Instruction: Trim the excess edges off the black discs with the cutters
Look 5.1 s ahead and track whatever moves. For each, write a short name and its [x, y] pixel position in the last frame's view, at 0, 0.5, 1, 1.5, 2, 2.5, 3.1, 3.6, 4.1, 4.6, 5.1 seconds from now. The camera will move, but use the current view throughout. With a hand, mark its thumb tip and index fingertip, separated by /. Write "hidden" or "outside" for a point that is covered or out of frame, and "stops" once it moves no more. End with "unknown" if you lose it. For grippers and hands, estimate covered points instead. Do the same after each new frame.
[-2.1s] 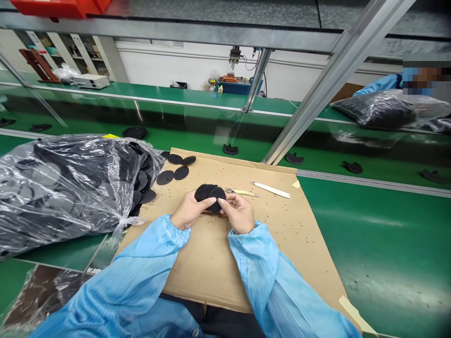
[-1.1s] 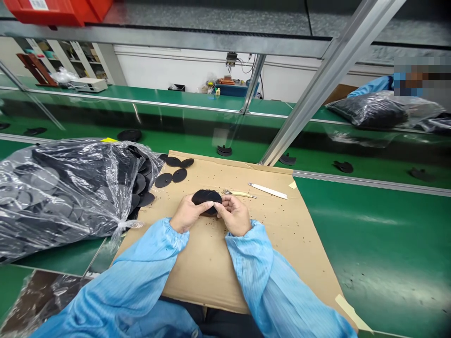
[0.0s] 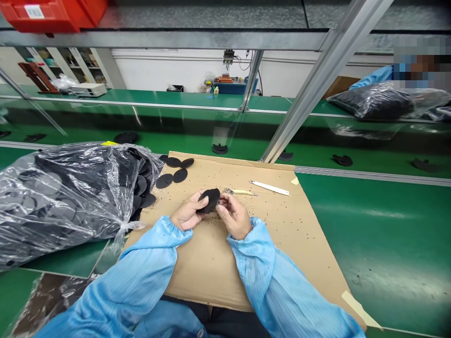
yellow-handled cutters: [237, 192] [237, 192] [237, 192] [237, 192] [237, 192] [235, 192] [235, 190] [235, 191] [229, 198] [217, 203] [218, 205]
black disc with curved piece: [209, 200] [209, 200] [207, 199] [212, 196] [201, 191] [175, 155] [166, 145] stops
curved black plastic piece: [220, 149] [220, 149] [220, 149] [220, 149] [220, 149] [220, 149] [221, 143] [236, 142] [201, 202] [199, 198] [200, 198]
left hand: [211, 199]/[213, 190] [211, 199]/[216, 194] [213, 198]/[209, 184] [213, 198]/[211, 191] [204, 190]/[201, 186] [180, 153]/[178, 149] [213, 147]/[205, 143] [213, 150]/[209, 140] [197, 189]/[194, 183] [200, 191]/[197, 185] [200, 192]/[195, 181]
right hand: [216, 207]/[215, 202] [217, 208]/[209, 203] [220, 203]/[213, 196] [223, 196]/[220, 194] [225, 195]/[224, 194] [231, 193]/[232, 188] [231, 193]/[230, 189] [231, 195]/[233, 186] [222, 200]/[224, 186] [213, 207]/[213, 194] [216, 206]/[212, 198]

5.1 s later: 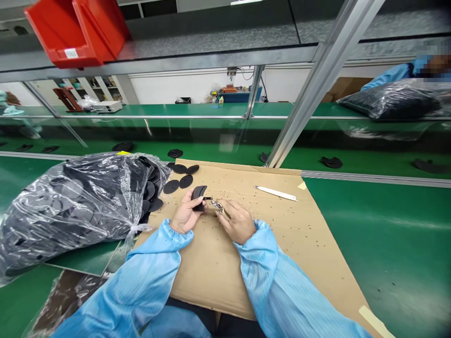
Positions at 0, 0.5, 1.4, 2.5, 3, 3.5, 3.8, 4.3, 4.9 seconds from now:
yellow-handled cutters: [221, 208] [221, 207] [214, 214] hidden hidden [237, 217] [239, 205] stops
curved black plastic piece: [199, 198] [200, 195] [202, 204] hidden hidden [200, 188] [200, 191] [206, 198] [206, 202]
black disc: [171, 187] [171, 187] [171, 187] [171, 187] [171, 189] [221, 198] [215, 197] [216, 202] [215, 209]
left hand: [204, 197]/[199, 186] [199, 190]/[197, 187] [207, 194]/[207, 194] unknown
right hand: [219, 210]/[216, 202] [217, 211]/[216, 201] [213, 216]/[211, 207] [179, 193]/[175, 189] [173, 186]/[171, 187] [218, 203]/[216, 198] [218, 198]/[216, 198] [220, 203]/[216, 195] [215, 207]/[216, 215]

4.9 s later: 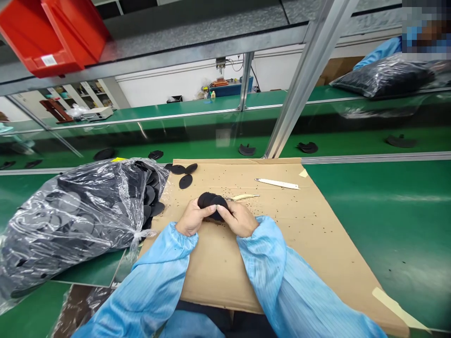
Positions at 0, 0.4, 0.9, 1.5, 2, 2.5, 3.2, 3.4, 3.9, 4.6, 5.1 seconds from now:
yellow-handled cutters: [240, 197] [240, 197] [240, 197] [240, 197] [240, 197] [240, 197] [240, 197] [240, 197] [240, 197] [237, 191] [231, 203]
curved black plastic piece: [208, 201] [209, 201] [212, 203] [210, 198] [213, 197] [213, 158] [191, 156] stops
black disc: [218, 207] [218, 208] [213, 204] [211, 200] [218, 201] [212, 162] [191, 156] stops
curved black plastic piece: [247, 150] [247, 150] [247, 150] [247, 150] [247, 150] [242, 150] [238, 149] [237, 149] [213, 182] [205, 193] [206, 195]
left hand: [217, 207]/[218, 202] [217, 206]/[217, 200] [212, 199]/[216, 194] [212, 198]/[209, 188] [213, 197]/[210, 192] unknown
right hand: [217, 206]/[219, 213] [216, 207]/[223, 217] [220, 205]/[214, 203] [222, 202]/[216, 197] [220, 200]/[219, 198] [218, 159]/[218, 157] [226, 156]/[231, 148] [232, 153]/[235, 151] [201, 178]/[208, 183] [237, 196]/[235, 188] [224, 206]/[223, 199]

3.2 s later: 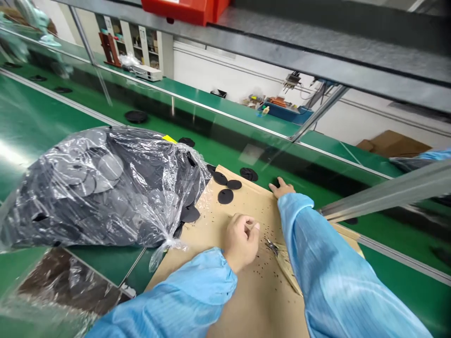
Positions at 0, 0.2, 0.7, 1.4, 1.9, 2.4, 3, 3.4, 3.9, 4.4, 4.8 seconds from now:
yellow-handled cutters: [282, 260] [282, 260] [282, 260] [294, 245] [289, 261] [285, 262] [286, 264] [274, 254] [266, 253] stops
curved black plastic piece: [288, 186] [281, 182] [278, 236] [375, 308] outside outside outside [399, 327] outside outside outside
left hand: [257, 225]/[257, 224] [256, 225]/[256, 224] [261, 223]/[251, 212] [264, 236]/[259, 221] [271, 246]/[263, 236] [273, 248]/[264, 238] [280, 258]/[269, 230] [261, 245]/[266, 222] [255, 247]/[276, 234] [253, 247]/[275, 232] [253, 248]/[273, 236]
right hand: [271, 184]/[279, 178] [279, 185]/[282, 183] [264, 213]/[260, 216] [296, 254]/[291, 239] [282, 262]/[278, 249] [279, 262]/[277, 262] [281, 264]/[278, 251] [275, 260]/[274, 244] [268, 259]/[268, 243] [267, 261]/[267, 245] [268, 262]/[266, 251]

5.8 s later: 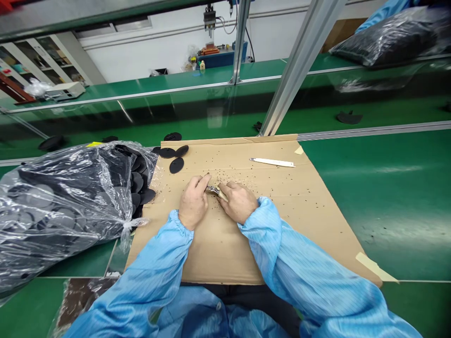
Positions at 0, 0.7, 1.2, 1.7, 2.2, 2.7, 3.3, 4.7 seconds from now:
yellow-handled cutters: [217, 192] [231, 182] [235, 181] [238, 181] [242, 181] stops
curved black plastic piece: [205, 186] [194, 175] [195, 173] [196, 172] [201, 186] [204, 180] [207, 186] [206, 185]
black disc: [182, 151] [182, 151] [179, 153] [195, 141] [234, 173] [230, 176] [219, 184] [212, 189]
left hand: [201, 192]/[211, 175] [199, 181]/[194, 171] unknown
right hand: [221, 196]/[219, 190] [226, 186]/[232, 175] [187, 152]/[181, 148] [194, 144]/[192, 142] [234, 168]/[239, 159] [232, 168]/[235, 164] [219, 177]/[222, 174] [212, 191]/[217, 192]

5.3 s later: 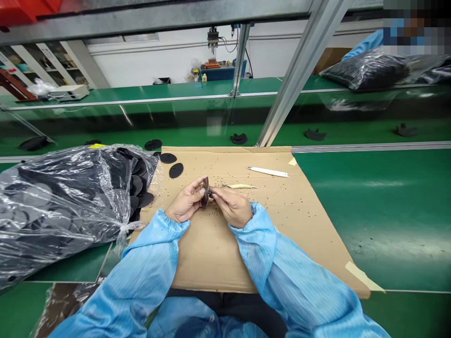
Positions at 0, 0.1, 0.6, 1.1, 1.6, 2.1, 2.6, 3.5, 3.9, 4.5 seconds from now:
curved black plastic piece: [205, 192] [205, 193] [201, 191] [208, 197] [211, 197] [206, 188] [208, 149] [173, 144] stops
black disc: [207, 193] [207, 193] [206, 191] [210, 197] [213, 198] [207, 191] [206, 153] [173, 144] stops
curved black plastic piece: [239, 139] [239, 139] [239, 139] [239, 139] [239, 139] [239, 139] [231, 139] [224, 139] [218, 148] [204, 173]
left hand: [207, 191]/[208, 176] [207, 191]/[208, 176] [204, 192]/[196, 190] [200, 197]/[204, 198] [203, 197]/[211, 194] [209, 190]/[205, 184] [199, 182]/[195, 176] [200, 185]/[202, 178] [201, 185]/[204, 181] [192, 173]/[205, 180]
right hand: [215, 194]/[204, 190] [215, 195]/[204, 190] [215, 188]/[210, 190] [216, 192]/[211, 189] [219, 191]/[213, 189] [213, 192]/[213, 180] [208, 149]/[210, 146] [222, 144]/[225, 140] unknown

